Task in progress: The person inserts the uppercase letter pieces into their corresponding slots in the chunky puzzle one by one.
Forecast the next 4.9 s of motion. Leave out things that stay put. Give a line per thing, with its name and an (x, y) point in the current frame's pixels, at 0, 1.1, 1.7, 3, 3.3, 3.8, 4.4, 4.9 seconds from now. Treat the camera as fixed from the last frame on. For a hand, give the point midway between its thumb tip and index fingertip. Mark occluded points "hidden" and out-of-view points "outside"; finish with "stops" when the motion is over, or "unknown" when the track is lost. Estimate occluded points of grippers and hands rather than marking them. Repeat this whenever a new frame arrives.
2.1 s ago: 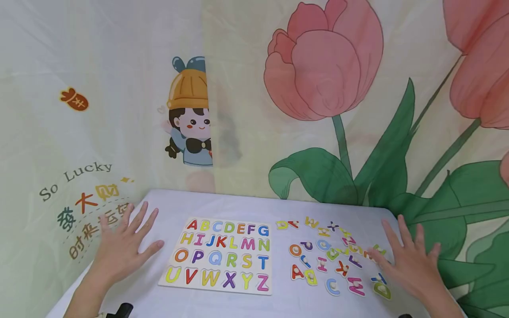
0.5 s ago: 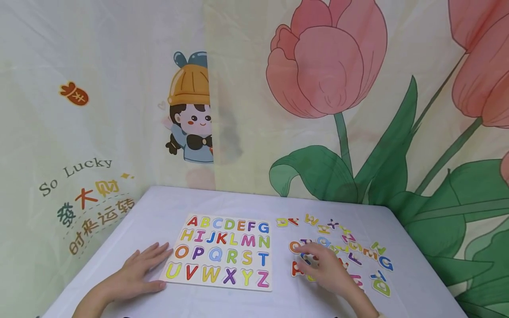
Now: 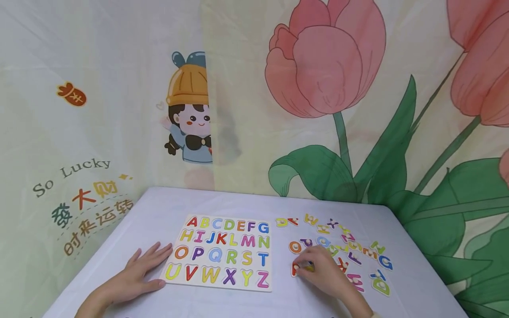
red letter A piece: (296, 269) (274, 250) (218, 225) (192, 222) stops
right hand: (292, 270) (271, 251) (216, 226) (192, 224) stops

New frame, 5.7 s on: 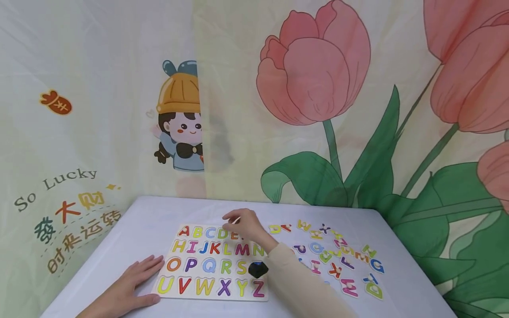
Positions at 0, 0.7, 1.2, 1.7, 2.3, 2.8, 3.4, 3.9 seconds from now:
yellow letter U piece: (274, 229) (274, 229) (274, 229) (274, 229) (271, 228) (248, 235) (204, 264) (181, 279)
right hand: (220, 224) (278, 223) (274, 226) (273, 229) (270, 228) (248, 235) (202, 265) (179, 279)

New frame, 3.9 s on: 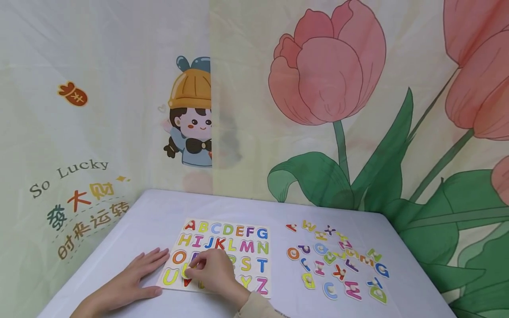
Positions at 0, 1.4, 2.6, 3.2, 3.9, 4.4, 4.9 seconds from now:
yellow letter U piece: (187, 272) (169, 276) stops
red letter V piece: (291, 227) (291, 227) (291, 227) (291, 227) (291, 228) (292, 227) (269, 227)
right hand: (184, 272) (165, 275) (173, 273) (269, 226) (292, 229) (292, 228) (267, 228)

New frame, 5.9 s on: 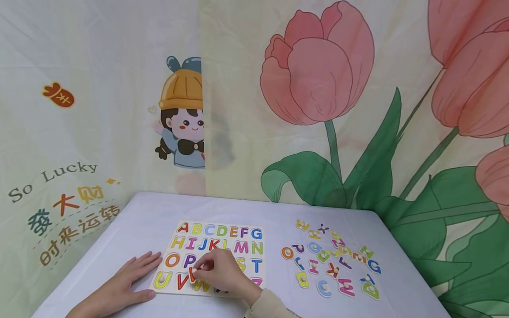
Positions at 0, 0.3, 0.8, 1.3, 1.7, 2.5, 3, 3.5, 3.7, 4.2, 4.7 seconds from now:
red letter V piece: (192, 274) (186, 279) (181, 280) stops
right hand: (191, 274) (185, 277) (179, 278) (175, 279) (179, 280) (267, 248) (288, 250) (287, 254) (287, 254) (286, 254) (281, 247)

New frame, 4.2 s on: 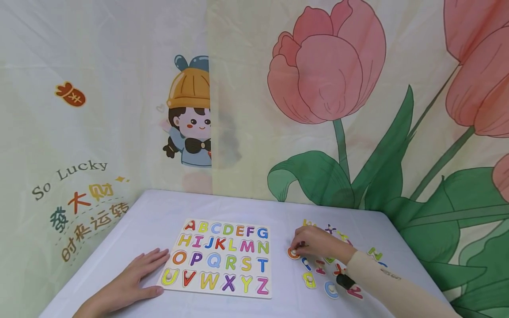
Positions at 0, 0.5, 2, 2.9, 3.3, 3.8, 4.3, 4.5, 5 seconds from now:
orange letter O piece: (293, 253) (289, 246) (288, 249) (279, 249) (253, 251) (218, 256) (195, 259) (190, 258) (180, 258)
right hand: (292, 254) (287, 247) (286, 252) (276, 250) (251, 253) (214, 258) (193, 260) (187, 259) (178, 258)

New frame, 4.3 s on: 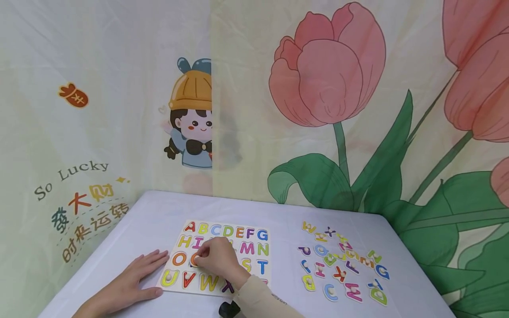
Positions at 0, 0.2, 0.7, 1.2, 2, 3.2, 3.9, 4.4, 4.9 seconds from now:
orange letter O piece: (196, 260) (190, 259) (181, 259) stops
purple letter P piece: (304, 251) (304, 251) (304, 251) (304, 251) (304, 251) (304, 249) (302, 249) (271, 247) (232, 251)
right hand: (193, 261) (187, 260) (179, 259) (173, 258) (189, 258) (305, 251) (302, 250) (269, 250) (230, 252)

